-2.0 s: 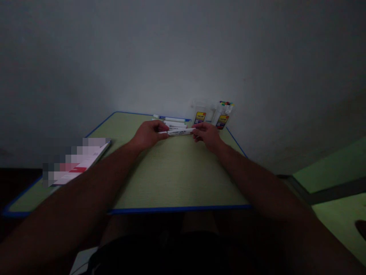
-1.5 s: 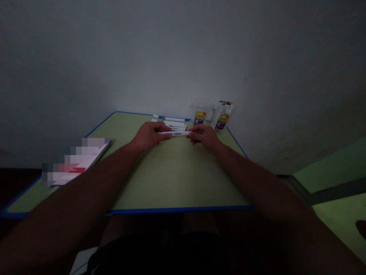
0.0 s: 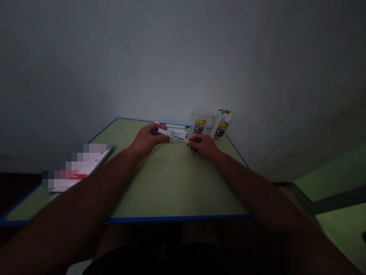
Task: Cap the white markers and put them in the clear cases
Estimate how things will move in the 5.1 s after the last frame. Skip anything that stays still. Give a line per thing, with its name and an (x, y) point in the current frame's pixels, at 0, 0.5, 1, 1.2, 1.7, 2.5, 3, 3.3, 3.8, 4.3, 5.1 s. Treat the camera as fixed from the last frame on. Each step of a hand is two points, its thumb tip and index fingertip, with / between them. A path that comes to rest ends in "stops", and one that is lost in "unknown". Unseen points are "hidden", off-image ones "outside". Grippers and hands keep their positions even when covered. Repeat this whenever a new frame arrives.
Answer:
white marker with purple ends: (173, 136) (171, 135) (167, 140) (171, 144) (183, 137) (183, 133) (184, 132) (199, 126) (244, 100) (239, 105) (223, 118)
left hand: (170, 139)/(166, 130) (172, 136)/(171, 134) (173, 137)/(172, 139) (176, 142)/(174, 142) (173, 142)/(172, 143) (169, 141)/(165, 136) (170, 141)/(168, 135) (170, 145)/(170, 141) (172, 151)/(171, 151) stops
right hand: (186, 143)/(188, 142) (180, 152)/(184, 150) (184, 141)/(188, 145) (185, 138)/(188, 139) (193, 134)/(195, 132) (199, 129)/(200, 128) (197, 127)/(200, 125) (210, 115)/(214, 114) (263, 85)/(265, 85) (251, 93)/(256, 89) (227, 112)/(227, 111)

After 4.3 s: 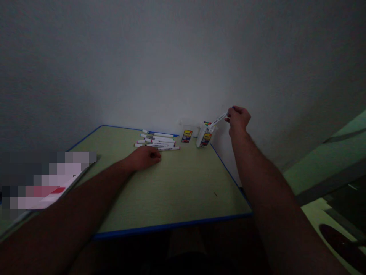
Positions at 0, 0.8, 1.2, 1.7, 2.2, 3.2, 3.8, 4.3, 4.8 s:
white marker with purple ends: (220, 118) (207, 129) (207, 133) (207, 134) hidden hidden hidden hidden hidden
left hand: (160, 160)/(160, 160) (160, 160)/(160, 160) (160, 160)/(160, 160) (160, 160)/(160, 160) (160, 159)/(159, 160) (129, 141)/(133, 139) (129, 149)/(135, 141) (130, 150)/(137, 144) (132, 146)/(137, 143)
right hand: (229, 109)/(232, 107) (210, 124)/(211, 123) (211, 123)/(212, 124) (212, 123)/(212, 124) (216, 121)/(214, 122) (187, 144)/(182, 143) (184, 149)/(177, 144) (179, 152)/(173, 145) (176, 154)/(171, 148)

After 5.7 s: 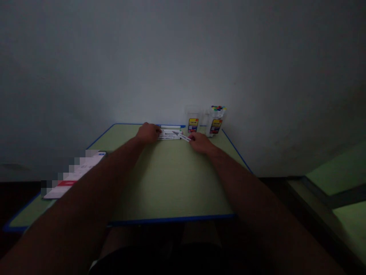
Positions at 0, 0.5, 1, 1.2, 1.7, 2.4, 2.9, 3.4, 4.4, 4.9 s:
white marker with pink ends: (185, 137) (185, 137) (186, 137) (186, 137) (186, 137) (186, 137) (183, 137) (178, 141) stops
left hand: (159, 133)/(161, 132) (165, 135)/(163, 133) (164, 135)/(164, 133) (164, 135)/(164, 134) (165, 136)/(163, 135) (164, 134)/(161, 133) (158, 138)/(156, 138) stops
right hand: (191, 142)/(188, 141) (191, 141)/(188, 141) (191, 141)/(188, 141) (191, 141)/(188, 141) (192, 141)/(188, 140) (191, 141)/(188, 140) (188, 142)/(186, 142) (179, 142)/(178, 137) stops

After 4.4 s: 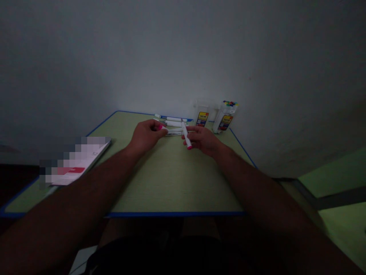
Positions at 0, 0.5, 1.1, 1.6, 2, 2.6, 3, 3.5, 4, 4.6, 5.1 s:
white marker with pink ends: (186, 136) (187, 135) (188, 136) (186, 140) (187, 143) (185, 143) (184, 143) (183, 144) (183, 143) (175, 130) (175, 127)
white marker cap with pink tip: (162, 128) (163, 128) (162, 128) (161, 126) (162, 127) (168, 132) (171, 132) (167, 132) (166, 132) (161, 129) (157, 126)
left hand: (167, 131)/(165, 129) (167, 130)/(164, 130) (167, 131)/(165, 130) (164, 128)/(163, 125) (166, 129)/(165, 126) (172, 133)/(170, 132) (175, 136)/(171, 133) (171, 133)/(169, 135) (172, 134)/(169, 135) (169, 132)/(166, 128) (167, 129)/(162, 124)
right hand: (185, 136)/(183, 130) (186, 138)/(183, 130) (187, 136)/(185, 133) (187, 142)/(183, 139) (186, 144)/(182, 142) (185, 145)/(182, 143) (186, 146)/(182, 143) (183, 144)/(178, 138) (182, 143)/(184, 139) (186, 131)/(189, 131) (192, 123)/(196, 126)

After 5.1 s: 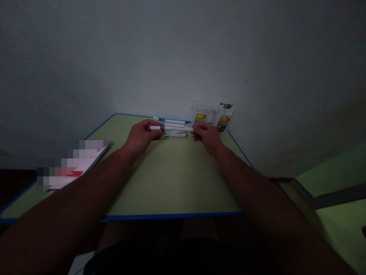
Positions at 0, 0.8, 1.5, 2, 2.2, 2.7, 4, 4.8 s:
white marker with pink ends: (173, 129) (170, 131) (170, 131) (172, 130) (176, 130) (176, 133) (170, 129) (164, 133)
white marker cap with pink tip: (155, 128) (152, 129) (152, 130) (154, 128) (163, 128) (165, 130) hidden hidden
left hand: (165, 131)/(160, 127) (168, 135)/(164, 128) (167, 133)/(163, 130) (168, 131)/(163, 126) (170, 132)/(165, 127) (171, 134)/(170, 129) (158, 131)/(157, 126) (165, 129)/(163, 133)
right hand: (190, 125)/(194, 128) (185, 131)/(189, 132) (185, 131)/(189, 132) (187, 128)/(190, 129) (186, 132)/(190, 132) (187, 138)/(187, 136) (183, 135)/(186, 131) (179, 138)/(182, 142)

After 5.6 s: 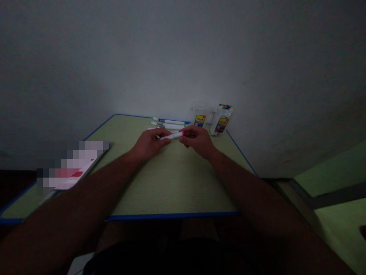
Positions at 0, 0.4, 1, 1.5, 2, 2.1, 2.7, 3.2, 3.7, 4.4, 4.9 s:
white marker with pink ends: (172, 137) (177, 133) (179, 133) (181, 131) (199, 119) (208, 114) (251, 98) (239, 104) (226, 115) (224, 117) hidden
left hand: (171, 140)/(173, 137) (170, 141)/(170, 134) (171, 136)/(171, 129) (166, 136)/(168, 131) (169, 148)/(170, 144) (169, 149)/(170, 146) (169, 150)/(171, 151) (169, 150)/(171, 150) (169, 150)/(171, 150) (169, 150)/(170, 151) (151, 132)/(153, 132)
right hand: (178, 139)/(180, 133) (190, 126)/(192, 127) (192, 134)/(190, 134) (195, 125)/(196, 125) (216, 110)/(217, 111) (227, 106)/(227, 106) (275, 85)/(277, 85) (254, 88)/(257, 87) (231, 106)/(233, 106) (234, 104)/(233, 106) (199, 112)/(200, 120)

